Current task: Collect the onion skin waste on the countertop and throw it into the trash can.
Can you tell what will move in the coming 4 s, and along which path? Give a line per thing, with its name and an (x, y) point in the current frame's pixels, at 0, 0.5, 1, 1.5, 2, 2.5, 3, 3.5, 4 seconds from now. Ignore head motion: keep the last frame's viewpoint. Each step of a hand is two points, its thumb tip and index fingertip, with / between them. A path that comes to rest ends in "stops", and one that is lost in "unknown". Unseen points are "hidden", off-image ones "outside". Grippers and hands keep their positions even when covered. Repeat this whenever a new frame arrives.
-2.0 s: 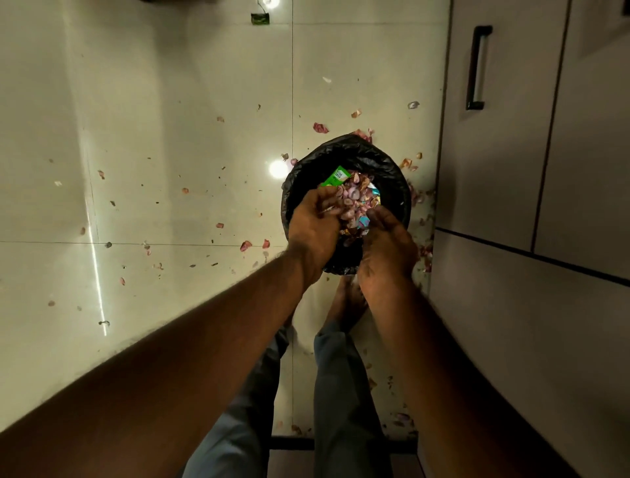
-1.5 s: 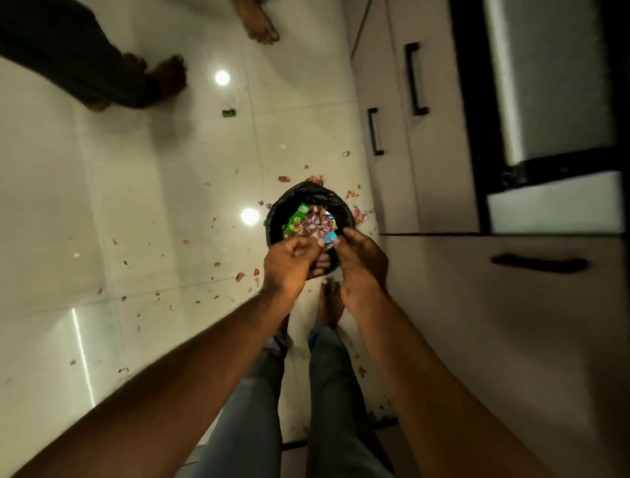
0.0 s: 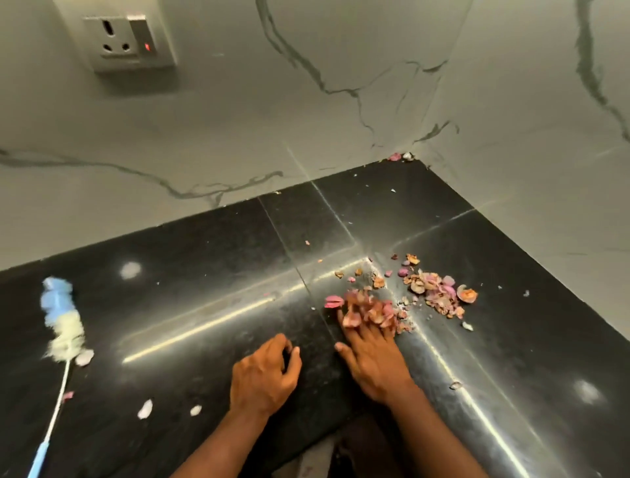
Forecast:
pile of pink onion skins: (399, 301) (404, 289) (404, 291) (410, 291) (404, 292) (391, 291) (386, 291) (387, 302) (388, 312)
left hand: (295, 352)/(282, 358) (300, 332)/(301, 322) (303, 296)/(311, 285) (301, 295)/(309, 283) (307, 294)/(313, 286) stops
right hand: (338, 343)/(340, 310) (358, 315)/(349, 302) (334, 304)/(347, 279) (313, 301)/(316, 275) (435, 265)/(437, 253) (410, 275)/(406, 263) (403, 257)/(401, 245) (364, 258)/(359, 250) (379, 315)/(374, 279)

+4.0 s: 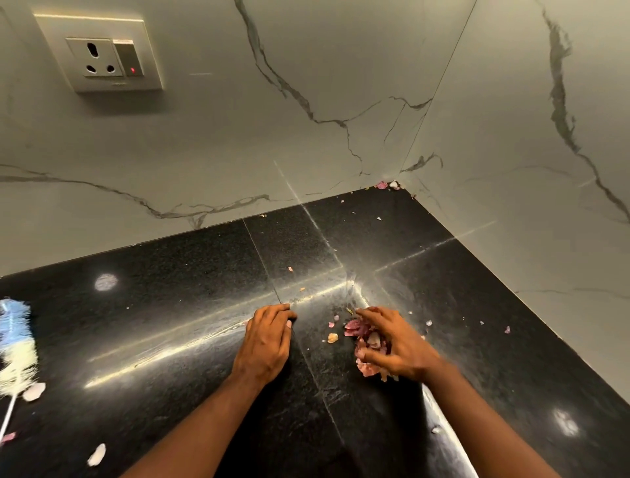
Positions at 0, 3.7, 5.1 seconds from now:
pile of pink onion skins: (370, 347) outside hidden
left hand: (287, 324)/(295, 317) outside (331, 429)/(325, 390)
right hand: (360, 350)/(357, 311) outside (387, 460)/(376, 442)

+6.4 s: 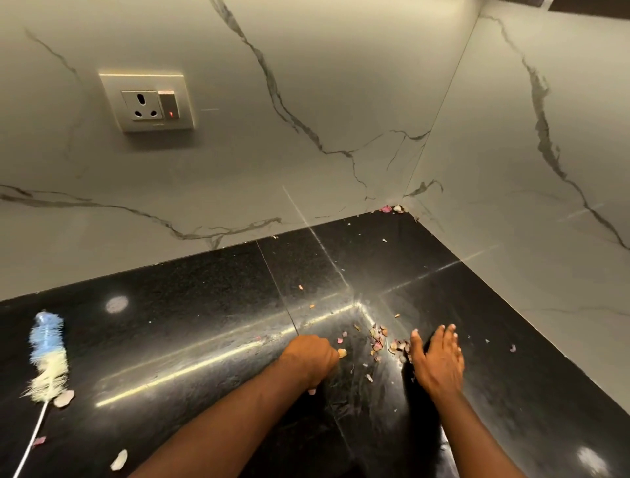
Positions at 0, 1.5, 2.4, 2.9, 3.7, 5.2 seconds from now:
small onion skin scraps: (388, 344) (359, 357) (395, 359) (385, 367) hidden (392, 388)
left hand: (305, 385)/(316, 361) (316, 375)/(324, 361) (320, 371)/(325, 364) (314, 371)/(317, 366) outside outside
right hand: (417, 332)/(445, 326) (351, 362)/(349, 352) (393, 381)/(381, 348) (385, 382)/(378, 381) outside outside

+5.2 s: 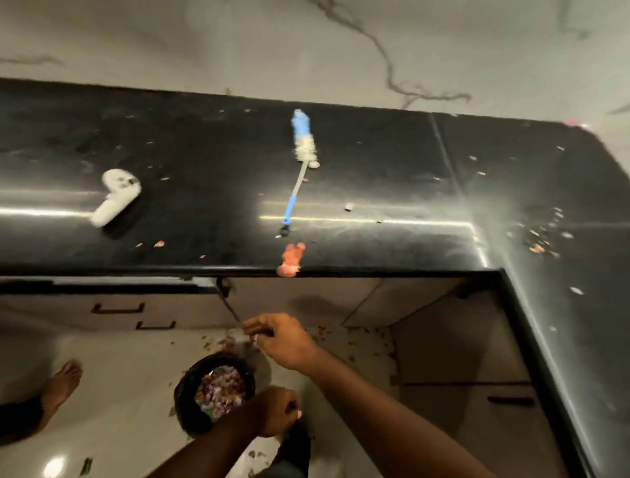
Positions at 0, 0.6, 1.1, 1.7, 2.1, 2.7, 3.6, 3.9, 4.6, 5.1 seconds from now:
small onion skin scraps: (541, 239) (541, 239) (541, 239) (541, 239) (541, 239) (539, 234) (540, 230) (530, 228) (551, 242) (553, 241)
left hand: (298, 409)/(291, 413) outside outside (506, 330)/(508, 332) (516, 260)/(521, 243) (512, 251)/(511, 236) (505, 232)/(522, 230) (491, 218)/(514, 227) stops
right hand: (263, 338)/(247, 327) (456, 463)/(457, 447) outside/(576, 465) (575, 316)/(590, 299) (531, 262)/(546, 247) (566, 211)/(589, 209) (540, 231)/(552, 221) (533, 238)/(533, 222) (593, 254)/(597, 236) (576, 234)/(575, 225)

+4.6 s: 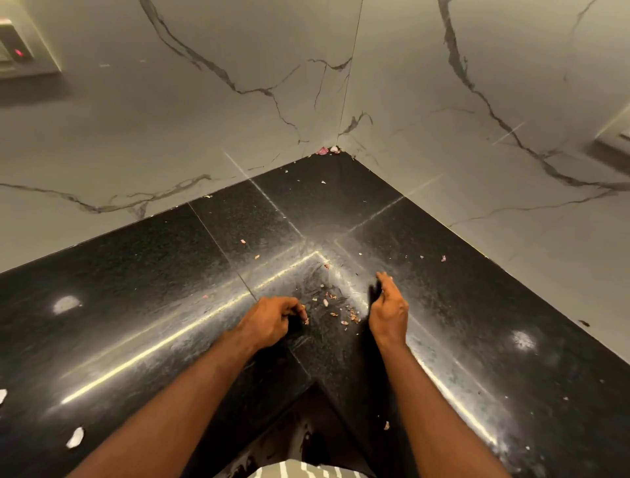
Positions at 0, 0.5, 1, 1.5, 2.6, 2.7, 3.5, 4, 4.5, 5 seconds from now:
small onion skin scraps: (343, 313) (342, 314) (321, 314) (330, 320) (327, 320) (325, 321) (312, 323) (320, 327) (283, 326) (309, 330)
left hand: (279, 319)/(302, 319) (279, 319)/(302, 317) (278, 318)/(301, 316) (279, 318)/(301, 316) (255, 307)/(266, 292) stops
right hand: (384, 295)/(379, 275) (359, 291)/(353, 282) (318, 313)/(319, 292) (346, 298)/(345, 284) (260, 354)/(282, 307) (296, 320)/(307, 293) (325, 296)/(327, 275) (341, 322)/(350, 296) (267, 349)/(262, 335) (317, 339)/(307, 329)

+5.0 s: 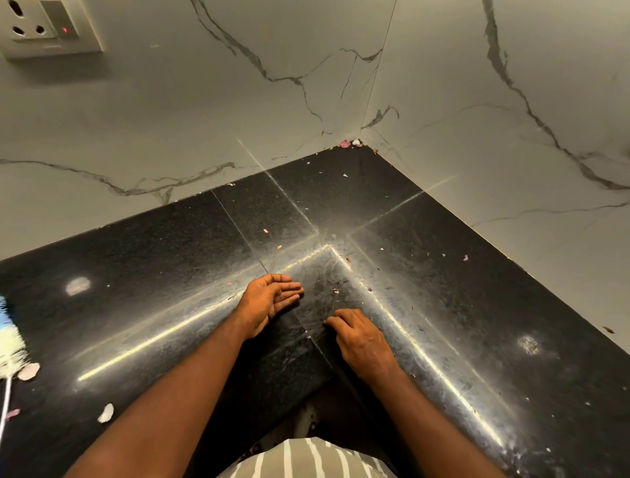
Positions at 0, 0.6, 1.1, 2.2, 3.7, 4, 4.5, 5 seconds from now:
small onion skin scraps: (333, 321) (363, 325) (422, 389) (376, 477) hidden hidden hidden hidden
left hand: (281, 294)/(292, 284) (288, 293)/(295, 288) (365, 342)/(367, 313) (346, 435)/(350, 427) outside outside outside outside
right hand: (339, 331)/(330, 321) (369, 339)/(362, 337) (425, 403)/(421, 375) outside/(362, 453) outside outside outside outside

